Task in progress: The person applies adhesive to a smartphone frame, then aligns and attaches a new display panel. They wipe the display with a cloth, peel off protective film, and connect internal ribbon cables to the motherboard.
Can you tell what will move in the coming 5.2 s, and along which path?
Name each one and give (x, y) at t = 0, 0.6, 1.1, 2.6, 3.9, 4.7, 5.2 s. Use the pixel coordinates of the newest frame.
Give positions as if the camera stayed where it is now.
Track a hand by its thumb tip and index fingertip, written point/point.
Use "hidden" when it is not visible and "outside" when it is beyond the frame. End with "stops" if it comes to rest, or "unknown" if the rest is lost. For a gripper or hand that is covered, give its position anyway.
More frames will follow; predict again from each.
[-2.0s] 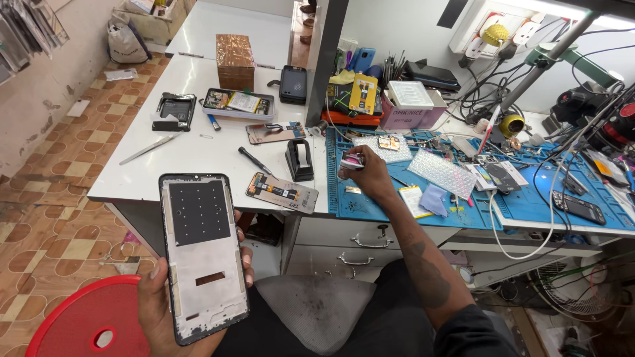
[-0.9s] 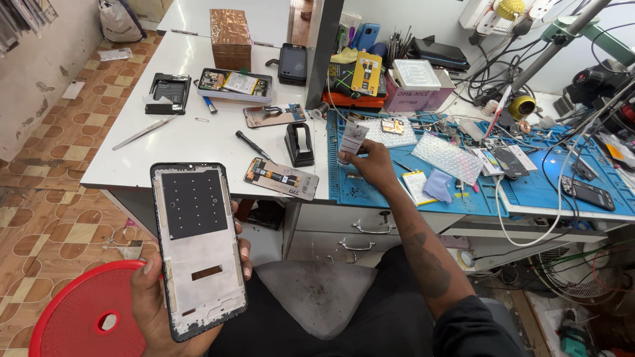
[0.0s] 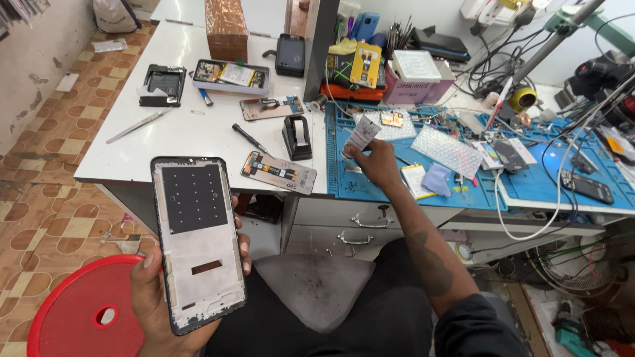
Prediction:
smartphone frame: (198, 244) (209, 248) (210, 253) (184, 174) (178, 171) (195, 178) (196, 267)
pink and black adhesive tube: (361, 136) (359, 132) (339, 155) (329, 162) stops
yellow-backed display panel: (365, 65) (365, 65) (365, 65) (373, 44) (366, 42) (406, 54) (355, 245)
left hand: (148, 253)/(208, 198) (160, 251)/(229, 221) (156, 260)/(233, 209) (163, 173)/(203, 150) (150, 172)/(202, 147) (159, 179)/(224, 152) (142, 284)/(227, 234)
right hand: (349, 149)/(355, 147) (351, 148)/(354, 146) (347, 158)/(325, 143) (371, 79)/(376, 67) (375, 54)/(371, 60) (415, 93)/(404, 79) (394, 247)/(359, 233)

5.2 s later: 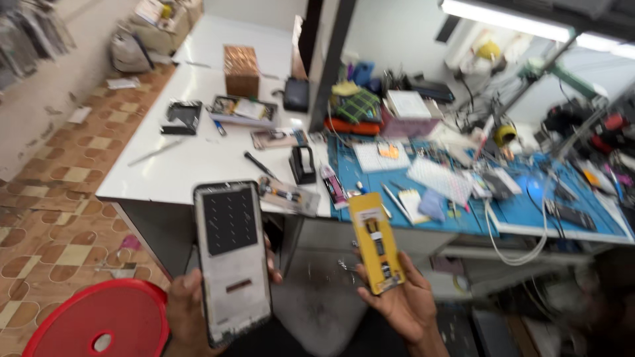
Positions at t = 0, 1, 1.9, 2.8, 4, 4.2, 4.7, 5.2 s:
smartphone frame: (233, 262) outside outside outside outside outside outside outside
yellow-backed display panel: (376, 243) outside outside outside outside outside outside outside
left hand: (190, 272)/(258, 236) outside outside/(214, 334) outside outside outside outside outside
right hand: (406, 255)/(372, 242) outside outside outside outside outside outside outside

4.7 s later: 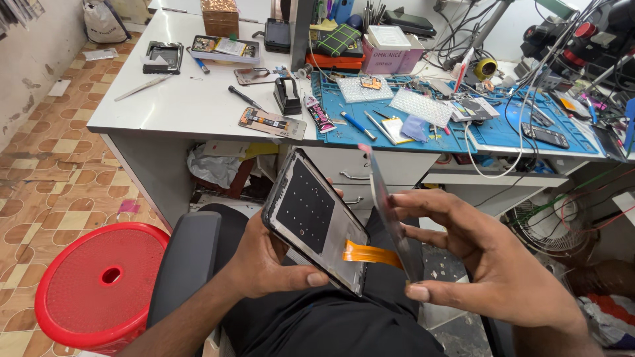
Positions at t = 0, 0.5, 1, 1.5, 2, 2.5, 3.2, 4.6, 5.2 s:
smartphone frame: (316, 220) (295, 215) (293, 220) (282, 218) (286, 210) (274, 182) (358, 71) (381, 42) (381, 42)
yellow-backed display panel: (391, 218) (342, 209) (324, 211) (310, 210) (337, 197) (425, 112) (440, 57) (426, 61) (428, 59)
left hand: (319, 277)/(322, 186) (319, 275)/(323, 210) (321, 272)/(312, 190) (308, 273)/(302, 182) (294, 262)/(292, 175) (272, 208)/(279, 159) (348, 62)/(356, 74) (433, 96)/(436, 76) (421, 83)/(417, 66)
right hand: (413, 288)/(400, 199) (370, 279)/(358, 179) (355, 279)/(348, 177) (335, 276)/(333, 172) (354, 257)/(355, 157) (439, 148)/(428, 104) (471, 57)/(426, 58) (444, 68)/(417, 67) (448, 62)/(421, 60)

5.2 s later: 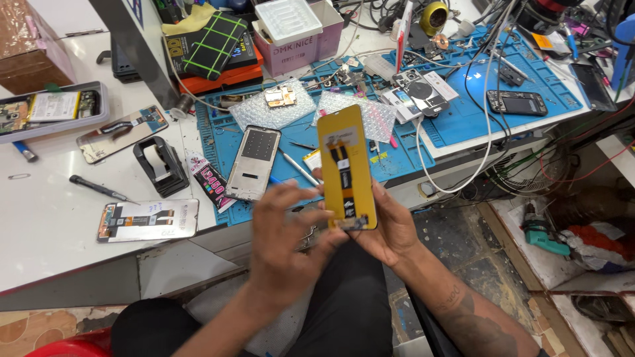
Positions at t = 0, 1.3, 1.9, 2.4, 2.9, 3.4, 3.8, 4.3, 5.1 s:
smartphone frame: (254, 164) (270, 169) (257, 170) (222, 184) (209, 250) outside outside outside hidden
yellow-backed display panel: (346, 169) (396, 165) (387, 167) (380, 170) (369, 174) (338, 213) (298, 313) outside outside
left hand: (339, 235)/(323, 214) (275, 168)/(261, 168) (257, 169)/(250, 160) (217, 184)/(212, 168) (143, 241)/(206, 215) outside/(127, 348) outside outside unknown
right hand: (378, 183)/(336, 160) (427, 175)/(383, 158) (417, 178)/(375, 162) (410, 181)/(371, 164) (399, 184)/(359, 166) (373, 223)/(321, 200) (347, 330)/(280, 294) outside outside

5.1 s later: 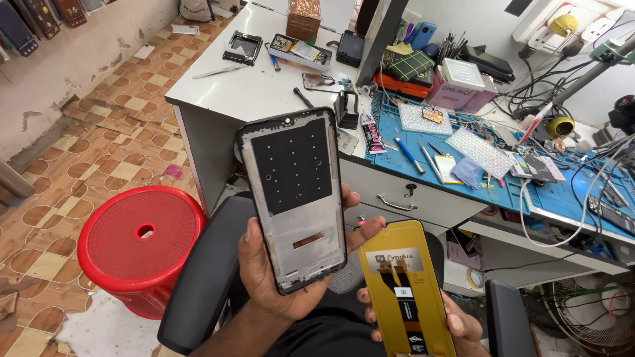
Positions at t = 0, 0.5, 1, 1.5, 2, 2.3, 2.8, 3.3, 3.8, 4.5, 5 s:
smartphone frame: (295, 198) (258, 190) (281, 169) (387, 128) (410, 124) (408, 116) stops
yellow-backed display panel: (407, 293) (407, 296) (449, 253) (499, 177) (486, 165) (480, 167) (470, 176) (475, 160) (475, 160) (480, 185) (476, 181)
left hand: (245, 220)/(317, 175) (211, 230)/(276, 166) (239, 184)/(294, 148) (367, 111)/(391, 118) (417, 97)/(414, 114) (419, 104)/(403, 107) (433, 102)/(436, 127) (458, 115)/(451, 123) (450, 114)/(453, 119) (468, 153)/(469, 112) (468, 153)/(467, 106)
right hand: (448, 313)/(386, 271) (448, 311)/(387, 273) (498, 273)/(430, 230) (533, 188)/(480, 166) (517, 171)/(471, 160) (515, 172)/(463, 164) (507, 177)/(452, 174) (500, 171)/(449, 171) (502, 173)/(450, 173) (516, 190)/(463, 178) (513, 184)/(457, 177)

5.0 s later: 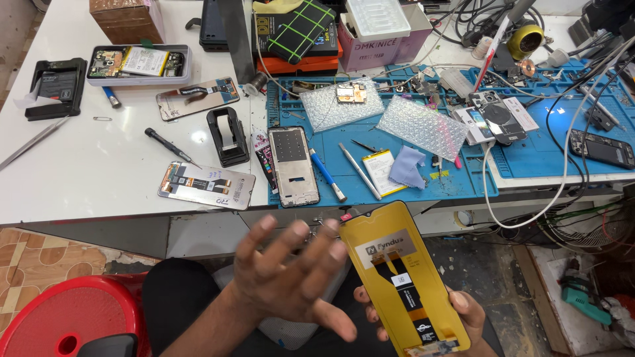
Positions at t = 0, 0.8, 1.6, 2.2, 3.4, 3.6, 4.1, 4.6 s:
yellow-backed display panel: (404, 281) (315, 326) outside outside (267, 312) (257, 321) (194, 301) hidden
light blue cloth: (408, 167) (408, 167) (408, 167) (408, 167) (402, 172) (361, 212) (352, 275) (326, 342)
left hand: (353, 334)/(333, 239) (227, 291)/(337, 261) (300, 322)/(372, 328) (299, 328)/(377, 345) (214, 258)/(299, 277) (198, 261)/(288, 273) (150, 253)/(239, 269) (223, 239)/(296, 269)
right hand: (456, 289)/(379, 267) (400, 293)/(359, 304) (341, 334)/(332, 298) (355, 307)/(338, 297) (417, 173)/(410, 179) (382, 220)/(370, 222) (355, 242)/(341, 246) (322, 335)/(320, 334)

